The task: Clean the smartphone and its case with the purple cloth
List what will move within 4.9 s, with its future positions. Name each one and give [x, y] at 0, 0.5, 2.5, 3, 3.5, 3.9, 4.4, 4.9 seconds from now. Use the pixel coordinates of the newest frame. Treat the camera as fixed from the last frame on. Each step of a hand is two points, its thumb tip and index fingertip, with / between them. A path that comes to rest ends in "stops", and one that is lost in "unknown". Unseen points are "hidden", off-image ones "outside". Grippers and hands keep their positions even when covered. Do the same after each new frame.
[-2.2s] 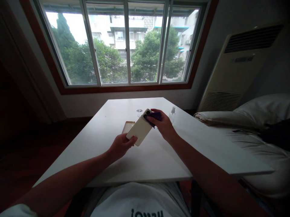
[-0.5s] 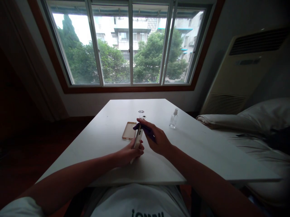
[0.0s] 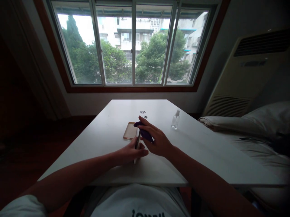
white smartphone: [137, 145] [138, 141] [134, 128] [134, 131] [134, 131] [135, 130] [131, 133] [138, 133]
translucent beige phone case: [130, 131] [130, 131] [130, 133] [132, 132] [134, 132] [134, 132] [131, 134] [138, 133]
purple cloth: [145, 133] [144, 127] [142, 141] [143, 143] [146, 144] [146, 145] [149, 143] [151, 136]
left hand: [149, 152]/[144, 144] [147, 151]/[143, 139] [129, 126]/[130, 130] [129, 137]/[128, 138] [128, 136]/[130, 138] [134, 134]/[134, 133] [132, 133]/[135, 136] [136, 133]/[138, 132]
right hand: [146, 139]/[138, 126] [148, 133]/[139, 120] [136, 130]/[136, 133] [137, 133]/[135, 135] [136, 134]/[139, 139] [137, 136]/[138, 139] [137, 134]/[143, 139] [146, 119]/[146, 129]

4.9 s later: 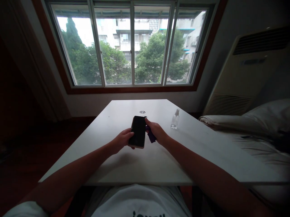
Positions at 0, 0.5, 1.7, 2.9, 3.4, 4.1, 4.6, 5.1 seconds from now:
white smartphone: [138, 132] [135, 147] [141, 137] [143, 134] [142, 132] stops
translucent beige phone case: [138, 133] [135, 148] [141, 137] [143, 135] [142, 133] stops
purple cloth: [151, 135] [150, 143] hidden [160, 124] [161, 126] [145, 142] [142, 141] [139, 152]
left hand: [136, 133]/[138, 132] [132, 124]/[134, 129] [143, 149]/[135, 129] [139, 145]/[139, 144] [140, 141]/[140, 133] [145, 140]/[144, 131] [139, 136]/[138, 139] [137, 146]/[134, 146]
right hand: [146, 118]/[146, 128] [139, 127]/[140, 135] [144, 132]/[139, 125] [162, 127]/[158, 124] [161, 122]/[161, 122] [142, 134]/[139, 133] [147, 139]/[143, 136] [149, 150]/[151, 150]

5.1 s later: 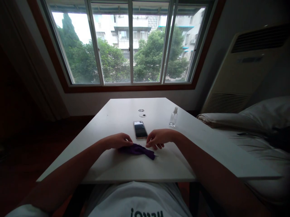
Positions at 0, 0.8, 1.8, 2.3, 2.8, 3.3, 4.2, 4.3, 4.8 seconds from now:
purple cloth: [137, 150] [138, 150] [134, 143] [159, 115] [158, 129] [155, 125] [156, 124] stops
left hand: [135, 145]/[133, 144] [133, 148]/[131, 146] [134, 144]/[137, 136] [133, 140]/[136, 136] [135, 145]/[137, 139] [141, 137]/[141, 129] [140, 149]/[140, 138] stops
right hand: [147, 148]/[149, 148] [152, 147]/[148, 142] [137, 144]/[138, 141] [158, 120]/[158, 113] [160, 126]/[159, 122] [157, 124]/[157, 125] [139, 150]/[137, 137] [139, 148]/[136, 137] [139, 147]/[137, 136]

